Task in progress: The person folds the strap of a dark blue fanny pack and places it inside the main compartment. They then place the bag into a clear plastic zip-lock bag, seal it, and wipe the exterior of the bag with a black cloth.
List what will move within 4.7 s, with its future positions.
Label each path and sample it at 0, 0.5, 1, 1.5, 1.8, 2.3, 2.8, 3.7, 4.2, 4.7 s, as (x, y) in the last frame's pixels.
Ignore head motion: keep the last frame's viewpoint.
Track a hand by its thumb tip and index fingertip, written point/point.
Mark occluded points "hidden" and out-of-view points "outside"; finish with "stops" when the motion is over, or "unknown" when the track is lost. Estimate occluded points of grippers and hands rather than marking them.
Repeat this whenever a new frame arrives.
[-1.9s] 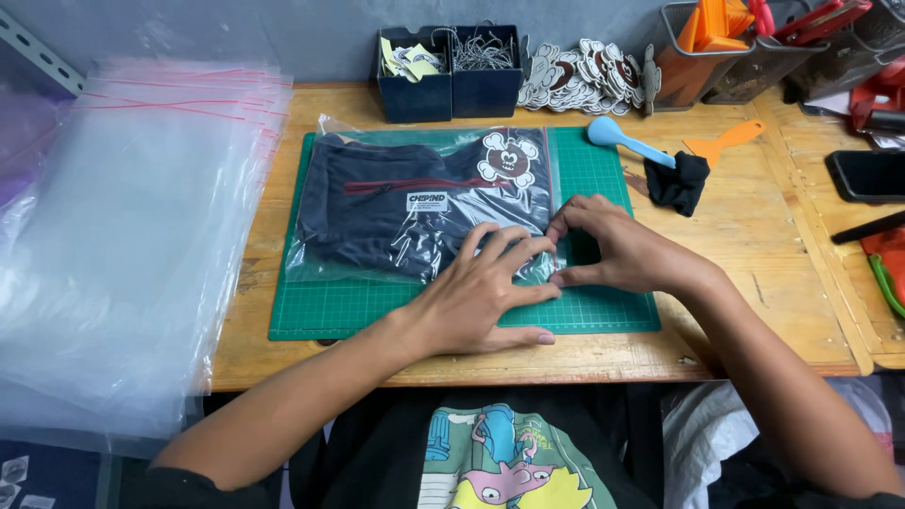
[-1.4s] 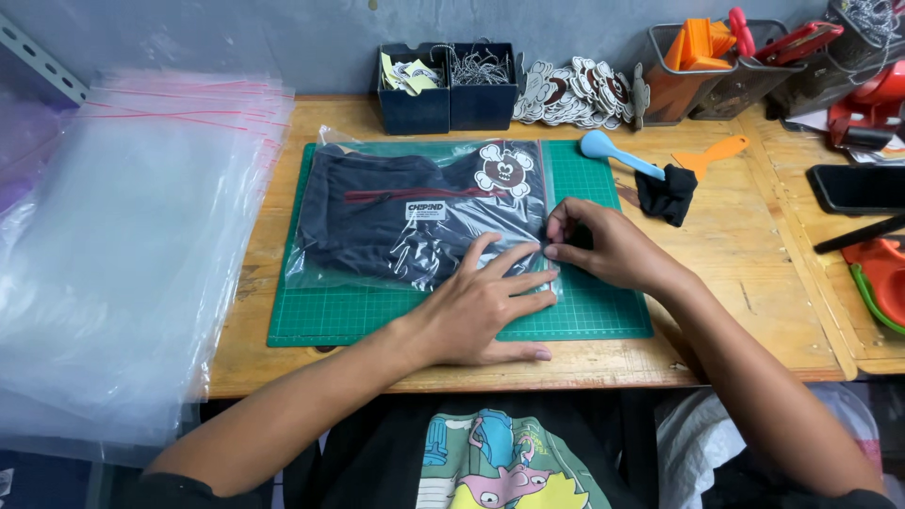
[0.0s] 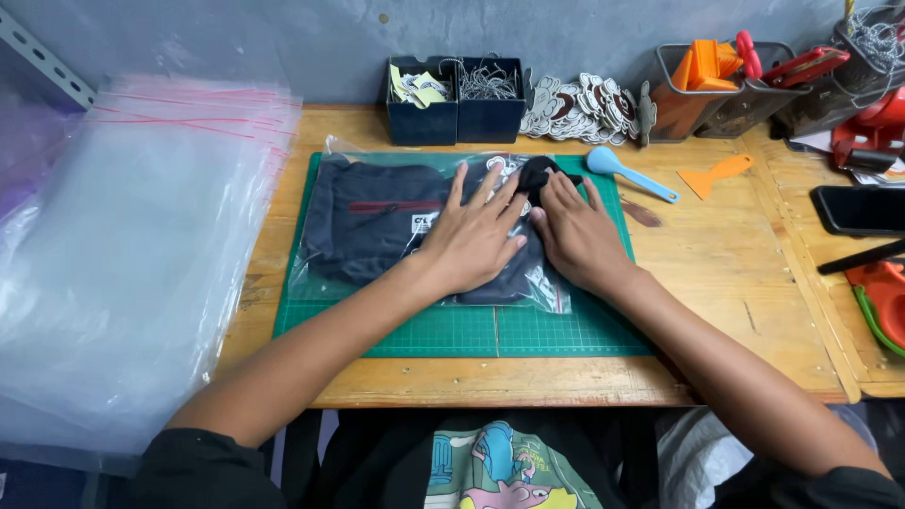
black cloth: (544, 180) (539, 193) (539, 202) (535, 166) (533, 181) (534, 167) (536, 315) (523, 180) (522, 224) (525, 192)
left hand: (522, 238)/(524, 194) (521, 243)/(523, 206) (521, 245)/(521, 211) (519, 247)/(527, 207) (520, 246)/(523, 206) (518, 247)/(525, 206) (523, 248)/(527, 200) (515, 183)/(508, 215) (512, 188)/(478, 248) (492, 160)/(501, 161)
right hand: (531, 210)/(540, 183) (543, 212)/(542, 207) (548, 234)/(545, 218) (541, 188)/(540, 159) (548, 212)/(538, 181) (541, 189)/(540, 177) (552, 356)/(538, 329) (551, 153)/(548, 173) (542, 180)/(542, 203) (565, 155)/(564, 180)

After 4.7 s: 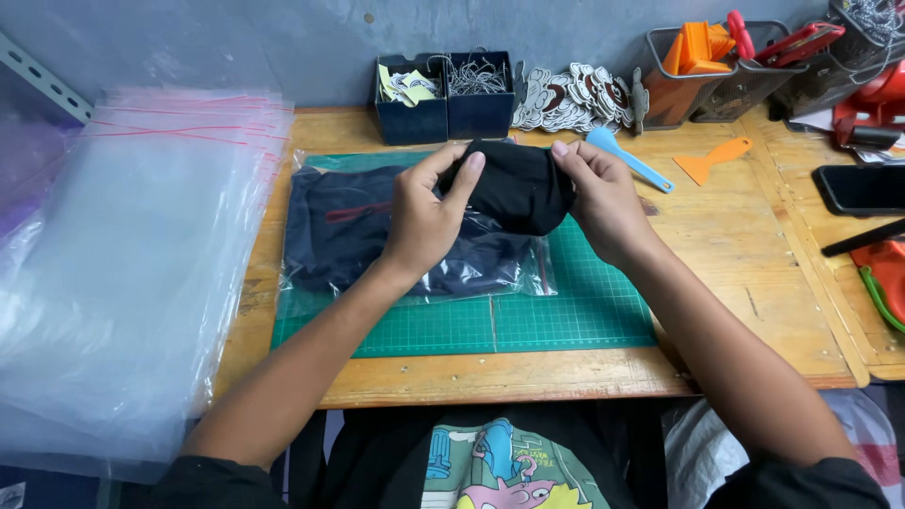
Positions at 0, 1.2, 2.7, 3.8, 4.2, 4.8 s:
dark blue fanny pack in clear zip-lock bag: (416, 225) (410, 229) (383, 231) (426, 234) (425, 245) (442, 254)
black cloth: (515, 187) (499, 208) (316, 252) (300, 240) (419, 255) (439, 240)
left hand: (479, 156)/(489, 157) (466, 213)/(460, 167) (376, 257)/(325, 204) (346, 235)/(310, 190) (508, 320)/(497, 238) (389, 239)/(371, 178)
right hand: (556, 148)/(556, 173) (483, 200)/(482, 160) (463, 260)/(471, 200) (464, 288)/(450, 235) (501, 308)/(474, 253) (392, 272)/(372, 224)

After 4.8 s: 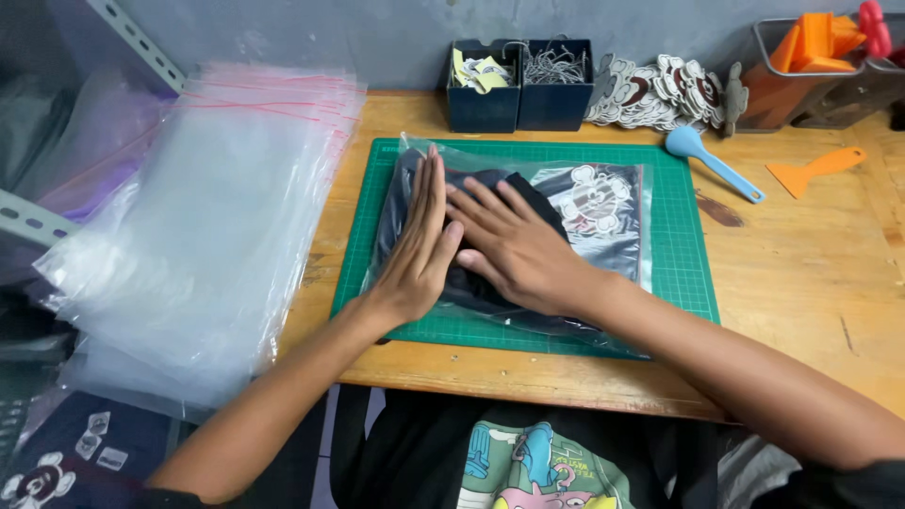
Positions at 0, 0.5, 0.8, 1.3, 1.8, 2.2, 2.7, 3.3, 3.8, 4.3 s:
black cloth: (506, 230) (608, 181) (579, 204) (558, 198) (538, 188) (416, 170) (424, 175) (416, 288) (534, 209) (529, 184)
left hand: (456, 225)/(445, 163) (498, 269)/(508, 210) (495, 272)/(506, 213) (495, 271)/(501, 216) (574, 243)/(570, 185) (447, 199)/(414, 159) (470, 211)/(441, 168) (474, 372)/(423, 282) (582, 286)/(573, 219) (528, 270)/(541, 192)
right hand: (456, 259)/(441, 209) (554, 173)/(583, 138) (503, 222)/(518, 174) (492, 198)/(506, 161) (573, 205)/(603, 146) (545, 216)/(571, 159) (543, 220)/(568, 163) (541, 231)/(561, 167) (578, 206)/(583, 158) (519, 260)/(520, 202)

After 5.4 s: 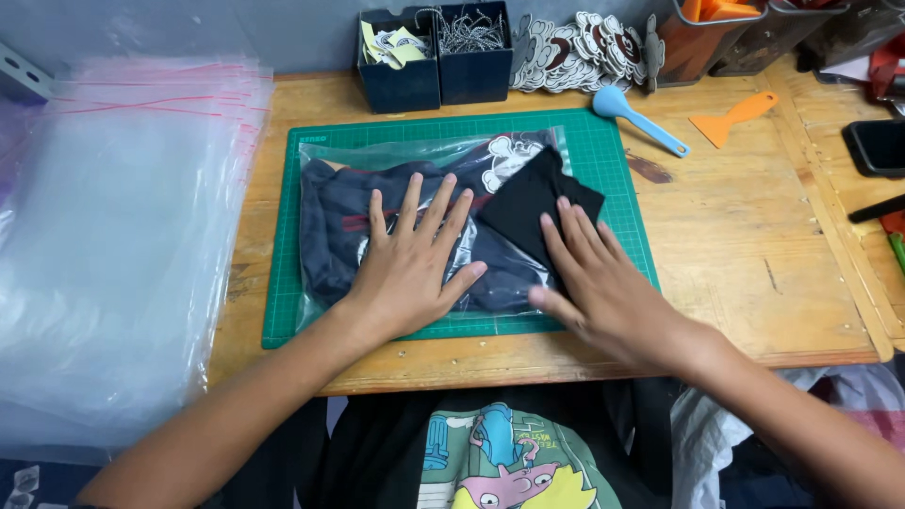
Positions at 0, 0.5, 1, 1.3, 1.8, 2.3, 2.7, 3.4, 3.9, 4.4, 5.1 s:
dark blue fanny pack in clear zip-lock bag: (438, 232) (445, 228) (457, 231) (461, 220) (446, 57) (488, 237) (501, 237) (484, 240) (484, 240) (498, 235) (510, 233)
black cloth: (540, 206) (562, 184) (587, 126) (629, 104) (638, 102) (576, 120) (433, 213) (403, 220) (419, 189) (432, 238) (376, 201)
left hand: (483, 267)/(470, 194) (485, 272)/(476, 199) (559, 331)/(560, 256) (586, 276)/(594, 249) outside (344, 272)/(346, 255) (372, 252)/(356, 220) (391, 183)/(384, 197) (386, 174)/(377, 179) (436, 235)/(436, 185) (445, 221)/(393, 165)
right hand: (524, 295)/(541, 221) (524, 250)/(544, 180) (605, 98)/(593, 92) (650, 86)/(645, 78) (664, 78)/(654, 77) (585, 80)/(576, 93) (452, 234)/(441, 208) (444, 202)/(442, 182) (457, 165)/(444, 185) (492, 170)/(480, 132) (475, 214)/(490, 168)

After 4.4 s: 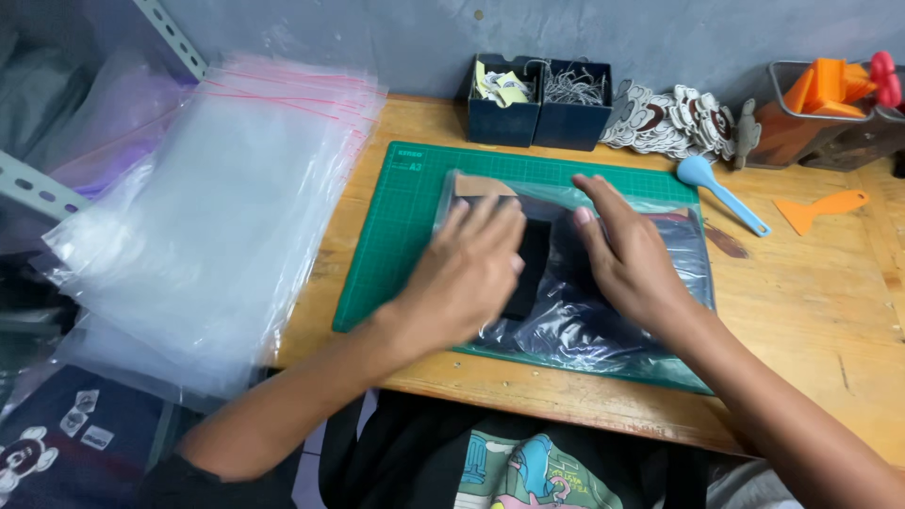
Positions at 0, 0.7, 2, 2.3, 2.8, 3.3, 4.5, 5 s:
dark blue fanny pack in clear zip-lock bag: (573, 276) (579, 276) (579, 280) (573, 268) (566, 256) (559, 240) (562, 237) (560, 232)
black cloth: (509, 266) (460, 222) (501, 229) (489, 229) (457, 230) (427, 275) (421, 287) (438, 213)
left hand: (515, 263)/(524, 219) (521, 252)/(481, 193) (472, 210)/(496, 155) (465, 221)/(442, 152) (431, 255)/(452, 212) (412, 245)/(449, 187) (428, 211)/(450, 189) (445, 241)/(437, 172)
right hand: (581, 215)/(574, 179) (550, 252)/(569, 212) (564, 231)/(577, 191) (463, 274)/(476, 221) (462, 265)/(456, 220) (426, 319)/(412, 277) (396, 358)/(408, 273) (411, 253)/(415, 210)

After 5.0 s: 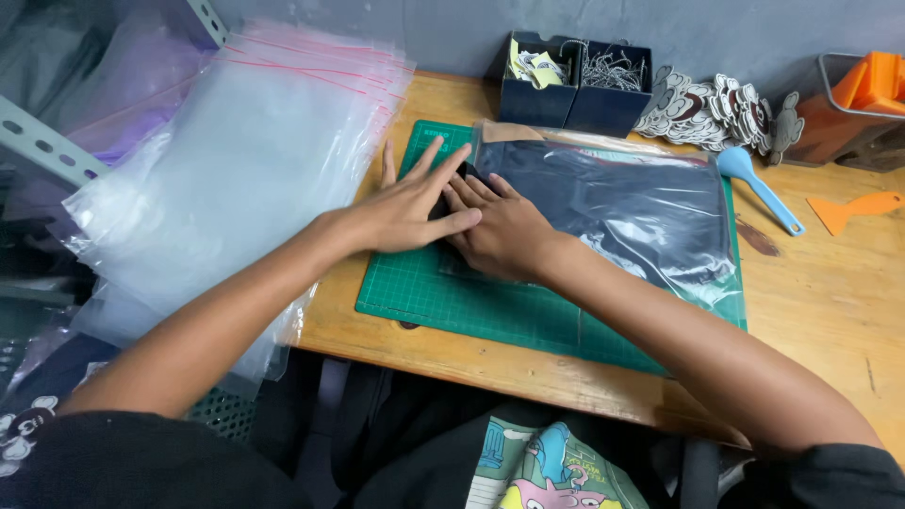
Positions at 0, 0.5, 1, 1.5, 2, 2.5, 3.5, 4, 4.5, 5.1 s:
dark blue fanny pack in clear zip-lock bag: (597, 216) (594, 214) (611, 260) (621, 284) (589, 244) (575, 238) (584, 225) (571, 223) stops
black cloth: (474, 191) (475, 159) (546, 177) (607, 194) (553, 168) (599, 185) (547, 231) (671, 240) (685, 181) (678, 169)
left hand: (480, 219)/(472, 149) (466, 274)/(448, 160) (494, 269)/(485, 156) (573, 219)/(550, 145) (516, 214)/(524, 155) (533, 215)/(533, 153) (527, 205)/(533, 158) (565, 251)/(550, 162) (587, 279)/(611, 214) (589, 282)/(610, 215)
right hand: (440, 232)/(444, 188) (460, 180)/(472, 137) (525, 197)/(559, 148) (571, 221)/(594, 173) (520, 194)/(547, 150) (582, 215)/(592, 179) (505, 284)/(527, 233) (638, 281)/(685, 234) (612, 209)/(641, 169) (609, 189)/(637, 156)

